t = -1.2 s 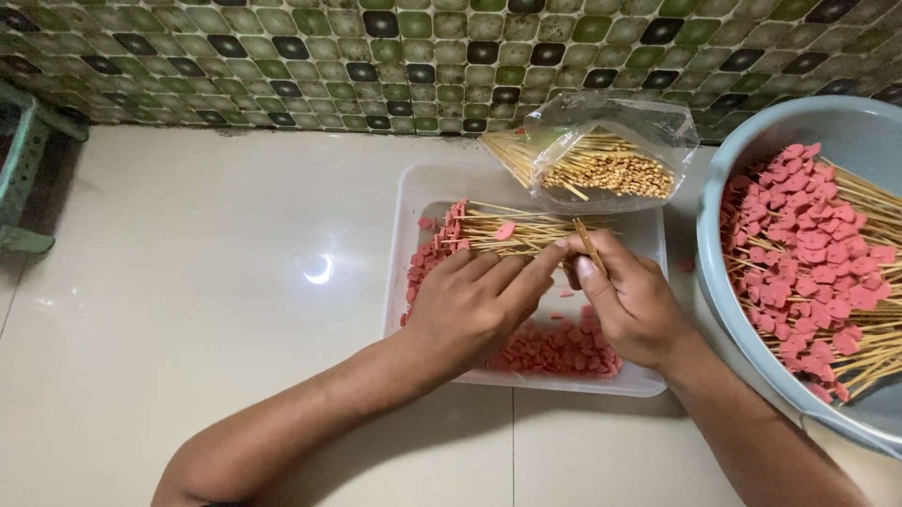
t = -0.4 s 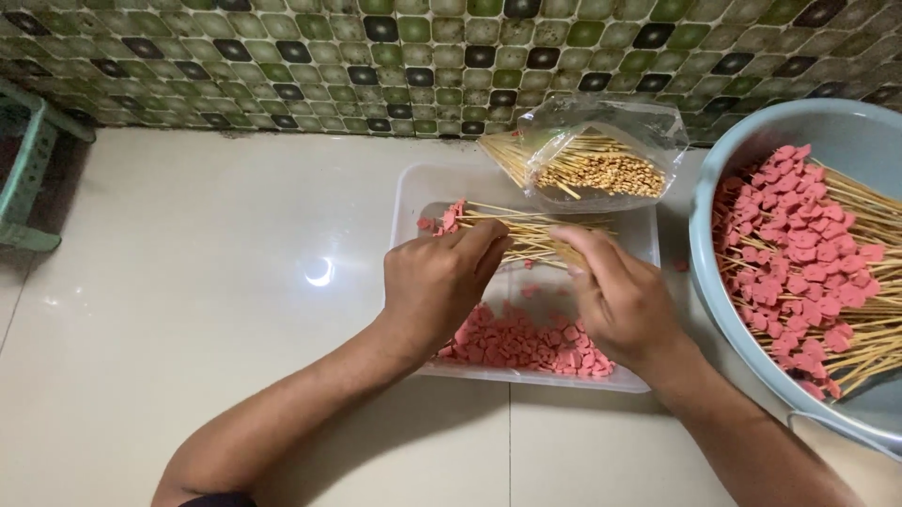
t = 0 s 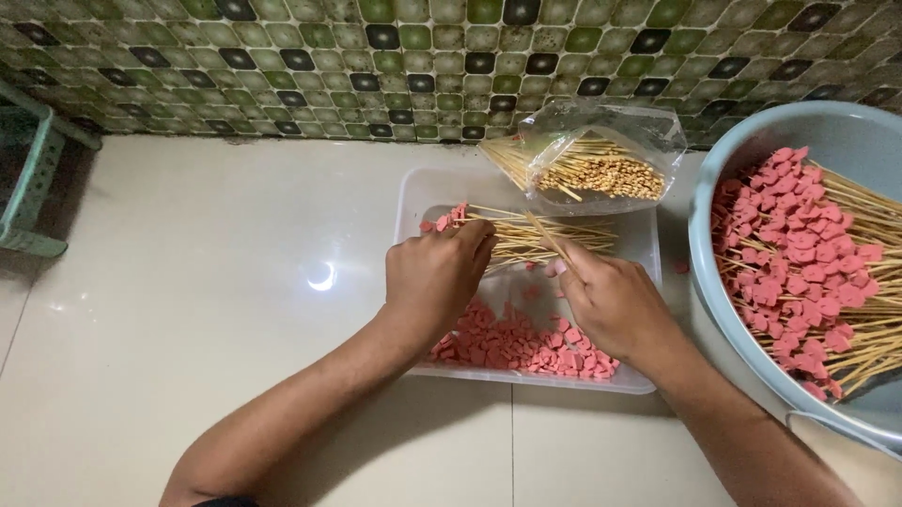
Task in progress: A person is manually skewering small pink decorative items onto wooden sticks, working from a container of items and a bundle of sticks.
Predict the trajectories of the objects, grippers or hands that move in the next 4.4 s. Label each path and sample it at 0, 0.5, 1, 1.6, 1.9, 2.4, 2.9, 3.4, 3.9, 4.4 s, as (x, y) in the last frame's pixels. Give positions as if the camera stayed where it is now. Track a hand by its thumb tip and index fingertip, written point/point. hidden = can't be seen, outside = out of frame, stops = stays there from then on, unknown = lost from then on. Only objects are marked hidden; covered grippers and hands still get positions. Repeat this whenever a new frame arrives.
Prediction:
bundle of bare wooden sticks: (552, 244) (550, 231) (561, 229) (556, 232) (553, 232) (559, 222) (566, 226) (580, 240) stops
left hand: (487, 241)/(481, 237) (480, 258)/(485, 203) (513, 306)/(524, 283) (549, 324)/(555, 320) (554, 333)/(564, 330) (568, 335)/(580, 334) (556, 329)/(553, 321) (524, 237)/(526, 223) (514, 223)/(510, 209) (509, 222)/(505, 204)
right hand: (562, 267)/(543, 245) (563, 253)/(536, 230) (568, 247)/(550, 241) (567, 250)/(542, 251) (565, 251)/(539, 248) (571, 246)/(547, 246) (577, 249)/(551, 251) (577, 259)/(571, 247) (577, 261)/(569, 254) (577, 259)/(563, 249)

